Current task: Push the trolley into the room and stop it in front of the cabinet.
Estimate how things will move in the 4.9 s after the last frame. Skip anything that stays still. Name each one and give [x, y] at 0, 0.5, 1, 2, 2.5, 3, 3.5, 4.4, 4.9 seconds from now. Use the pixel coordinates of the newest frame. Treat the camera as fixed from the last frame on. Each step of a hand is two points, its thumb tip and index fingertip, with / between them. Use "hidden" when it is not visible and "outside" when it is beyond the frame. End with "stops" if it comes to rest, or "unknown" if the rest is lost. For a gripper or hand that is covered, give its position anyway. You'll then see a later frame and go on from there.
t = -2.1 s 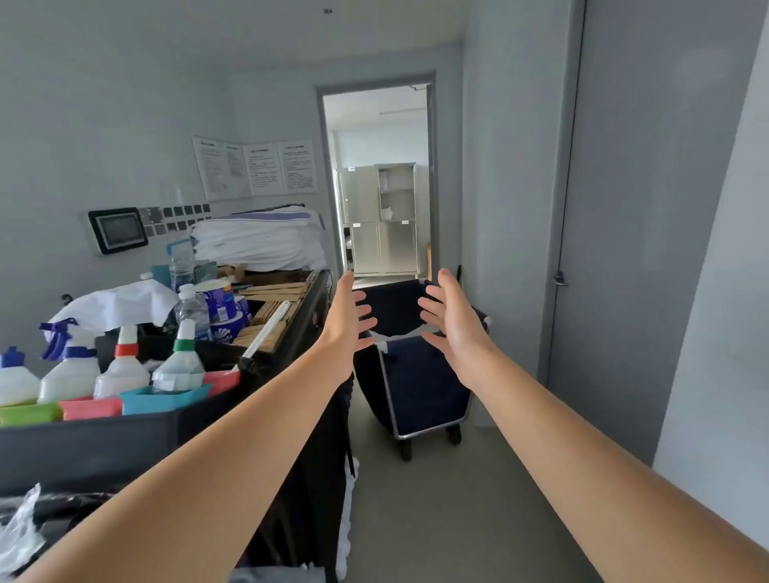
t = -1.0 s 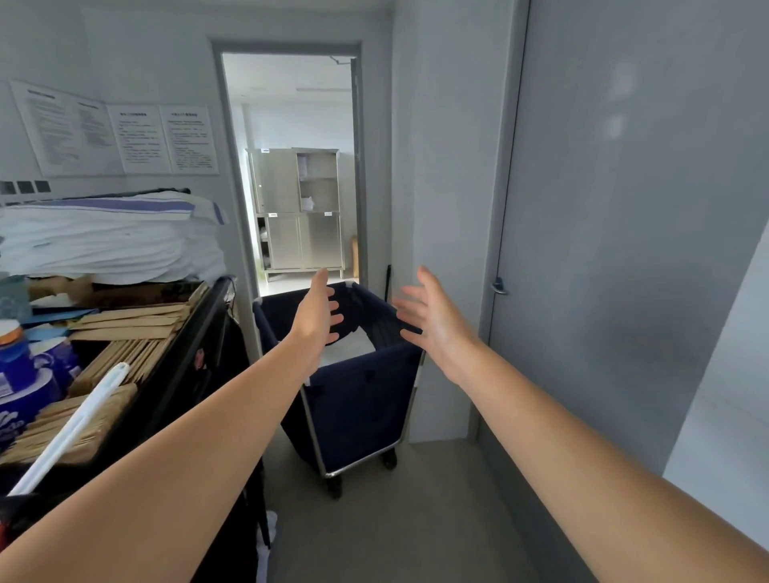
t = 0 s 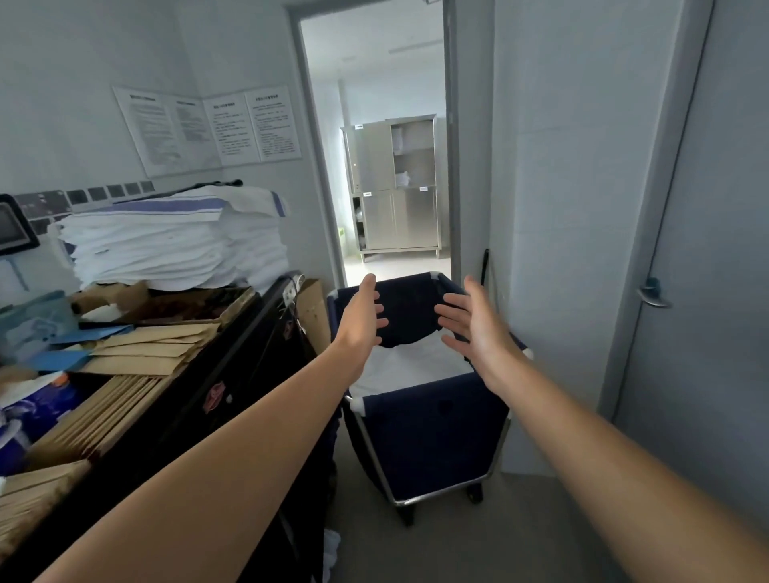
navy blue fabric laundry trolley: [421, 385] [421, 385] [421, 385] [421, 370] [419, 359] [417, 350] [416, 340] [409, 321] [402, 311]
left hand: [372, 277]/[381, 291] [398, 280]/[413, 295] [406, 297]/[413, 309] [411, 372]/[409, 378] [404, 359]/[402, 366] [397, 349]/[395, 355] [390, 332]/[388, 337] [386, 303]/[385, 306] [385, 290]/[382, 296]
right hand: [462, 280]/[441, 296] [446, 277]/[440, 288] [447, 290]/[441, 300] [433, 372]/[453, 382] [425, 363]/[444, 366] [417, 353]/[436, 355] [411, 340]/[425, 338] [402, 308]/[415, 309] [398, 294]/[409, 294]

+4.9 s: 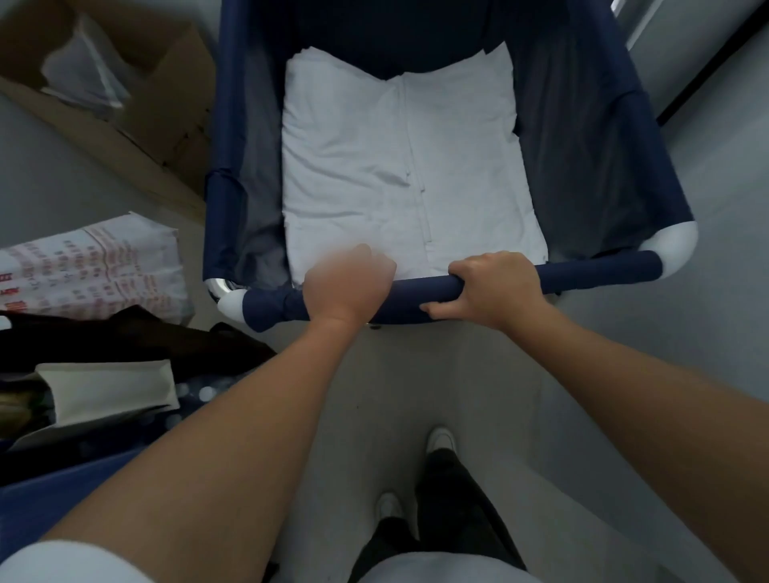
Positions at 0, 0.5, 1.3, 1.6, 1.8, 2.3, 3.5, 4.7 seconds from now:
navy blue fabric laundry trolley: [427, 150] [416, 51] outside outside outside outside outside outside
left hand: [377, 253]/[363, 278] [365, 161]/[351, 188] [364, 26]/[352, 52] outside/[360, 7] outside outside outside outside
right hand: [425, 303]/[470, 291] [404, 205]/[449, 201] [397, 73]/[437, 72] [403, 19]/[439, 23] outside outside outside outside

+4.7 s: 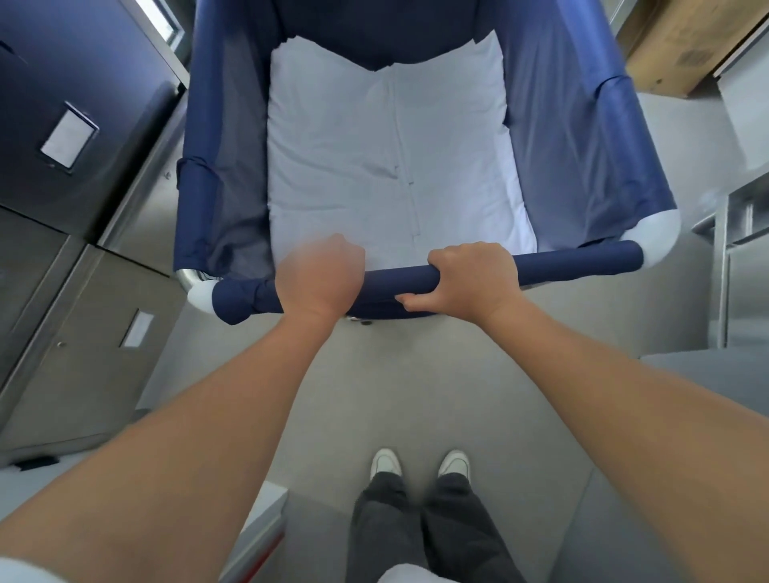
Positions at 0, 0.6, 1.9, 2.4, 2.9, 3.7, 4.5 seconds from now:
navy blue fabric laundry trolley: [408, 150] outside outside outside outside outside outside
left hand: [339, 246]/[332, 270] [338, 128]/[332, 153] [326, 21]/[322, 52] [322, 3]/[321, 33] outside/[317, 21] outside/[320, 21] outside
right hand: [402, 294]/[453, 282] [393, 161]/[438, 149] [379, 38]/[411, 18] [376, 19]/[407, 6] [372, 3]/outside [380, 26]/outside outside

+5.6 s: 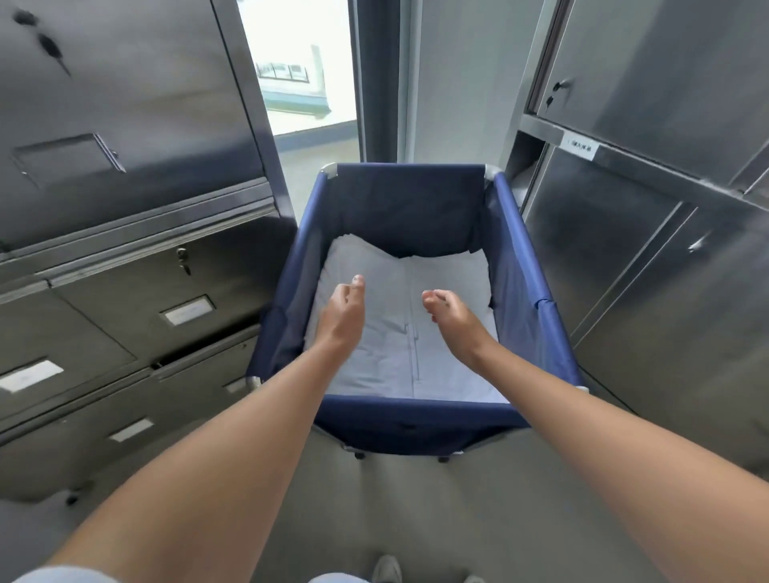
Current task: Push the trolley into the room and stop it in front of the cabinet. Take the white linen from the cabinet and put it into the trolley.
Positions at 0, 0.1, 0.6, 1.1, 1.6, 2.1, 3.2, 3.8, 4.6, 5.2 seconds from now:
navy blue fabric laundry trolley: [415, 307] [415, 307] [407, 294] [422, 294] [456, 289] [496, 292] [536, 304] stops
left hand: [356, 274]/[364, 298] [365, 302]/[361, 328] [381, 411]/[357, 403] [356, 406]/[361, 404] [400, 416]/[401, 416] [507, 416]/[503, 411] [489, 246]/[469, 262] [508, 131]/[475, 158] [676, 56]/[662, 96] outside
right hand: [419, 289]/[430, 293] [417, 311]/[429, 309] [438, 414]/[442, 405] [447, 412]/[447, 405] [489, 413]/[485, 408] [578, 387]/[570, 381] [554, 247]/[515, 264] [587, 130]/[544, 148] [765, 72]/[703, 94] outside

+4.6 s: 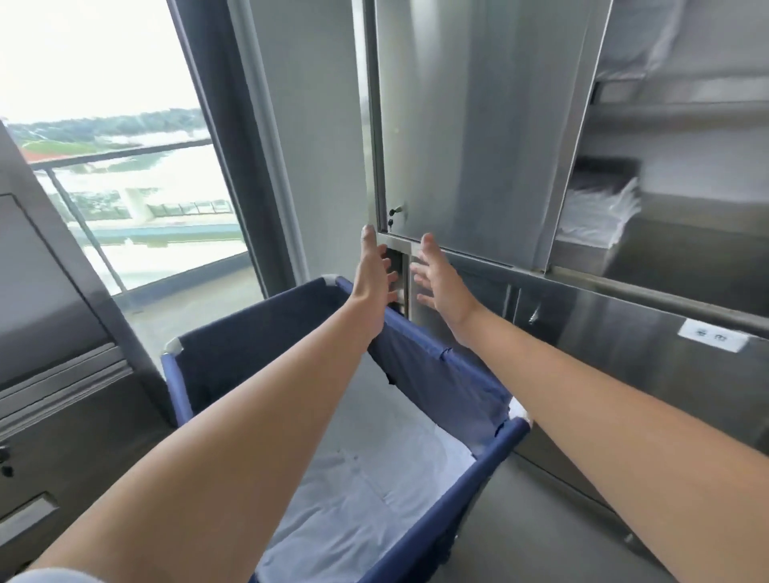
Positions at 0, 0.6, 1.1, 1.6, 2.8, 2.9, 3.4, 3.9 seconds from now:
left hand: [372, 228]/[393, 246] [538, 255]/[560, 280] outside outside unknown
right hand: [425, 234]/[416, 242] [617, 272]/[601, 280] outside unknown

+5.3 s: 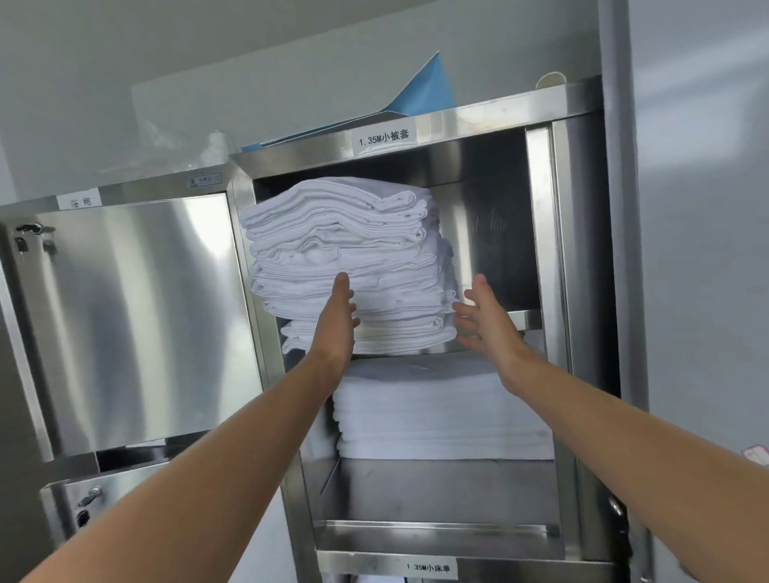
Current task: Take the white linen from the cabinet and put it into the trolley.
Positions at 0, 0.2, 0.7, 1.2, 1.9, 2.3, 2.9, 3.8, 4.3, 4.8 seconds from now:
folded white linen: [339, 196] [339, 196] [339, 196] [339, 196] [337, 192] [337, 193] [334, 190] [334, 194] [351, 197] [355, 218]
left hand: [342, 275]/[355, 289] [343, 258]/[357, 274] [383, 224]/[369, 227] [383, 213]/[373, 192] [396, 180]/[384, 176] [391, 174]/[386, 184] [365, 175]/[352, 186] [366, 202]/[355, 211] [276, 189]/[278, 204] [275, 190]/[258, 214]
right hand: [474, 275]/[457, 286] [479, 258]/[462, 273] [470, 231]/[450, 240] [441, 192]/[439, 185] [426, 198]/[419, 193] [397, 222]/[403, 205] [396, 221]/[405, 209] [379, 201]/[382, 196] [392, 190]/[393, 168] [387, 207]/[390, 195]

